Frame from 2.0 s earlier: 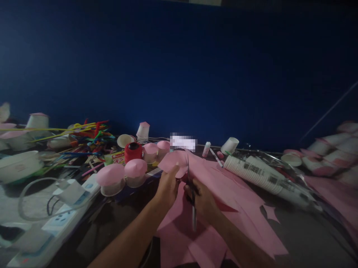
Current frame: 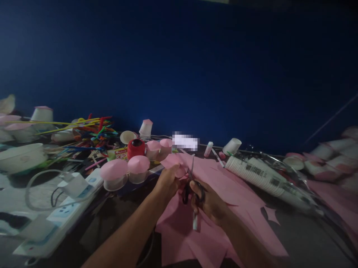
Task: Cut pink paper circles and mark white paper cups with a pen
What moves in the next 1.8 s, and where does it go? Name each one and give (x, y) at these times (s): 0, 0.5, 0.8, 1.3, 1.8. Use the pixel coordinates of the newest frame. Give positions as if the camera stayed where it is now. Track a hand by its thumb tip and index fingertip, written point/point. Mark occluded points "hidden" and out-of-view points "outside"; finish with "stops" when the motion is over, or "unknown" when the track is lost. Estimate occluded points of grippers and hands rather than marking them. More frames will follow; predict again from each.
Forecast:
black-handled scissors: (191, 181) (209, 205) (231, 168) (226, 171) (218, 170)
pink paper sheet: (202, 174) (201, 174) (197, 175) (189, 170) (187, 171)
left hand: (182, 165)/(180, 163) (176, 161)/(175, 160) (174, 157)/(177, 156) (177, 159)/(184, 158) (174, 157)/(181, 154)
right hand: (190, 181)/(185, 189) (206, 214)/(206, 216) (232, 170)/(221, 169) (233, 180)/(214, 166) (210, 173)/(208, 162)

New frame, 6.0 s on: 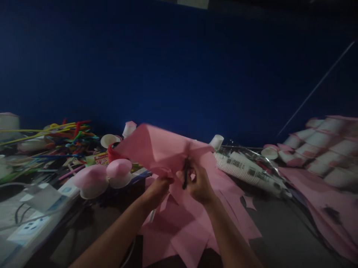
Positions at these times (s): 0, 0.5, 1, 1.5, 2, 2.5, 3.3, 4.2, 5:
black-handled scissors: (186, 171) (209, 158) (196, 181) (197, 183) (194, 183) (193, 183) (193, 183) (192, 181) (192, 178)
pink paper sheet: hidden (143, 136) (146, 137) (148, 138) (153, 139) (153, 139) (152, 137) hidden (146, 136)
pink paper circle: hidden (182, 145) (182, 152) (183, 158) (185, 161) (183, 161) (184, 161) hidden (182, 155)
right hand: (181, 175)/(182, 158) (210, 160)/(199, 155) (200, 188)/(189, 184) (197, 189)/(190, 188) (194, 188)/(188, 187) (193, 186)/(187, 187) (194, 186)/(187, 185) (191, 186)/(187, 184) (191, 185)/(188, 181)

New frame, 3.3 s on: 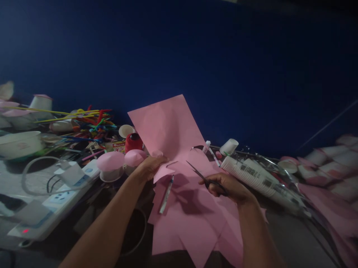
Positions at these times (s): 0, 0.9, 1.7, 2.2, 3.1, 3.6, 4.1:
black-handled scissors: (206, 182) (205, 180) (205, 177) (205, 177) (204, 174) (203, 172) (202, 172)
pink paper circle: (198, 159) hidden (197, 153) (197, 153) (196, 152) (196, 150) (201, 148)
right hand: (208, 185)/(198, 183) (204, 184)/(199, 182) (204, 183)/(199, 180) (203, 182)/(199, 179) (202, 182)/(199, 178) (201, 181)/(198, 176) (200, 180)/(197, 175)

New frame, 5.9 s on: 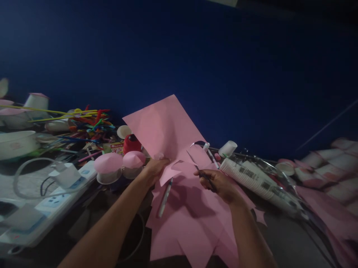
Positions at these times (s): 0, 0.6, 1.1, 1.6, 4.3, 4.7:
pink paper sheet: (164, 130) (164, 130) (163, 130) (164, 131) (167, 136) (167, 137)
right hand: (198, 178)/(194, 175) (197, 179)/(194, 175) (197, 179)/(194, 174) (197, 179)/(194, 175) (191, 172)/(190, 167) (192, 171)/(190, 165)

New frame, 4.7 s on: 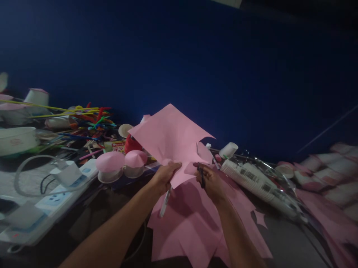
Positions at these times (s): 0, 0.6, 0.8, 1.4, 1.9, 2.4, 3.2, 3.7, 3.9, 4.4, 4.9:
pink paper sheet: (170, 136) (171, 137) (172, 137) (172, 137) (172, 138) (171, 139) (171, 139) (171, 140) (171, 141) (171, 141) (163, 137)

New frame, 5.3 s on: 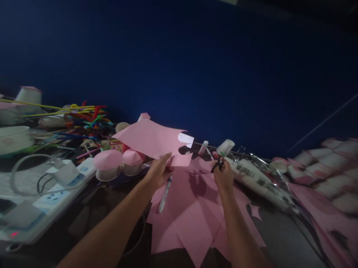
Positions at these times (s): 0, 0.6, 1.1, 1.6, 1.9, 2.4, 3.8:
black-handled scissors: (220, 161) (214, 169) (220, 162) (215, 172) (216, 167) (216, 170) hidden
pink paper sheet: (155, 140) (135, 137) stops
left hand: (172, 152)/(169, 156) (169, 146)/(171, 148) (186, 168)/(185, 168) (184, 170)/(184, 173) (183, 169)/(183, 173) (182, 169)/(182, 173) (186, 166)/(186, 169)
right hand: (214, 161)/(218, 158) (211, 169)/(218, 163) (215, 161)/(218, 158) (212, 174)/(219, 167) (214, 172)/(223, 163) (213, 173)/(221, 166) (206, 159)/(190, 161)

